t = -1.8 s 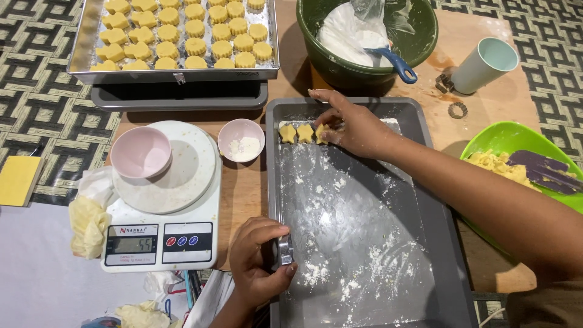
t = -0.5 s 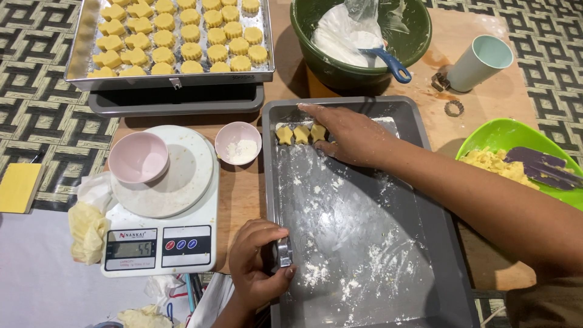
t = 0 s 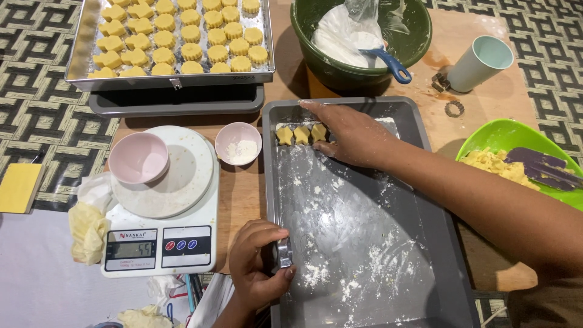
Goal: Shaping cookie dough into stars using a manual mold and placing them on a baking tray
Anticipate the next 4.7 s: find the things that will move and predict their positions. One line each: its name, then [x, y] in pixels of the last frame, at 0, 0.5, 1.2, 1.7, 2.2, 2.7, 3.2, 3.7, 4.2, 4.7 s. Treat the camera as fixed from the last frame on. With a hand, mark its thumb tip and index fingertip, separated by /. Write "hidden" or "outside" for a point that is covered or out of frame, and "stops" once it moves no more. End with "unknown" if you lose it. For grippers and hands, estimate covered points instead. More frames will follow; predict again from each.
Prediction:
metal star cookie cutter: [283, 253] [283, 254] [283, 254] [283, 253] [284, 250] [334, 229] [340, 226] [340, 226] [346, 226] [380, 167]
small lump of yellow dough: hidden hidden hidden hidden hidden hidden hidden [553, 214] [553, 194] [419, 140]
lime green bowl of dough: [516, 166] [516, 166] [516, 166] [516, 166] [516, 166] [516, 166] [516, 166] [561, 191] [535, 166] [525, 162]
left hand: [293, 266]/[285, 234] [293, 266]/[285, 234] [294, 267]/[286, 235] [294, 265]/[285, 234] [293, 261]/[283, 230] [343, 244]/[336, 216] [352, 239]/[344, 212] [350, 239]/[345, 213] [359, 240]/[352, 214] [384, 188]/[384, 157]
right hand: [316, 149]/[302, 103] [303, 146]/[291, 106] [321, 147]/[304, 99] [321, 144]/[305, 98] [442, 133]/[426, 100] [513, 234]/[502, 185] [531, 198]/[526, 181] [566, 220]/[561, 210] [562, 186]/[565, 176] [421, 170]/[417, 121]

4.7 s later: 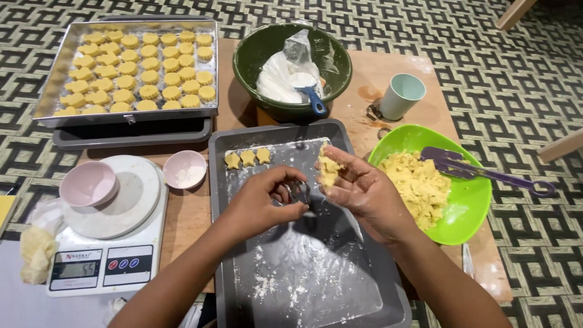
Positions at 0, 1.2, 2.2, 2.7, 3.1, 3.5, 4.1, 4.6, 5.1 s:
metal star cookie cutter: [297, 192] [297, 205] [285, 207] [289, 208] [287, 208] [289, 210] [295, 204] [292, 207] [299, 207]
small lump of yellow dough: [328, 169] [333, 194] [327, 188] [324, 186] [372, 156] [403, 145] [321, 186] [311, 196] [321, 197]
left hand: [300, 211]/[302, 183] [295, 221]/[303, 195] [293, 223]/[299, 197] [294, 224]/[300, 198] [292, 224]/[302, 201] [291, 226]/[301, 204] [292, 218]/[305, 189] [301, 223]/[305, 194] [299, 222]/[302, 193]
right hand: [327, 194]/[328, 153] [320, 190]/[317, 191] [313, 203]/[316, 175] [326, 182]/[318, 180] [378, 157]/[416, 127] [406, 159]/[397, 137] [325, 194]/[324, 171] [322, 197]/[319, 179] [320, 197]/[314, 188]

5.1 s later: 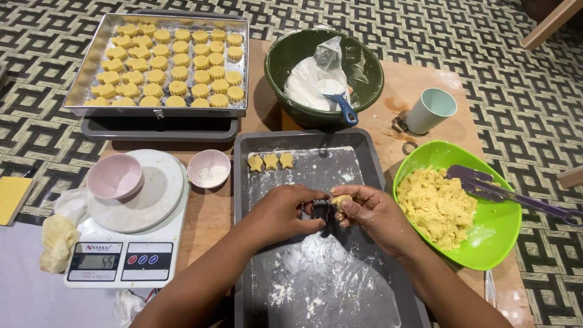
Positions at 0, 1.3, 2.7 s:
metal star cookie cutter: [322, 210] [312, 233] [315, 240]
small lump of yellow dough: [342, 202] [326, 230] [319, 242]
left hand: [321, 226]/[325, 197] [304, 250]/[310, 214] [311, 251]/[309, 239]
right hand: [342, 203]/[335, 193] [333, 225]/[323, 216] [328, 258]/[317, 225]

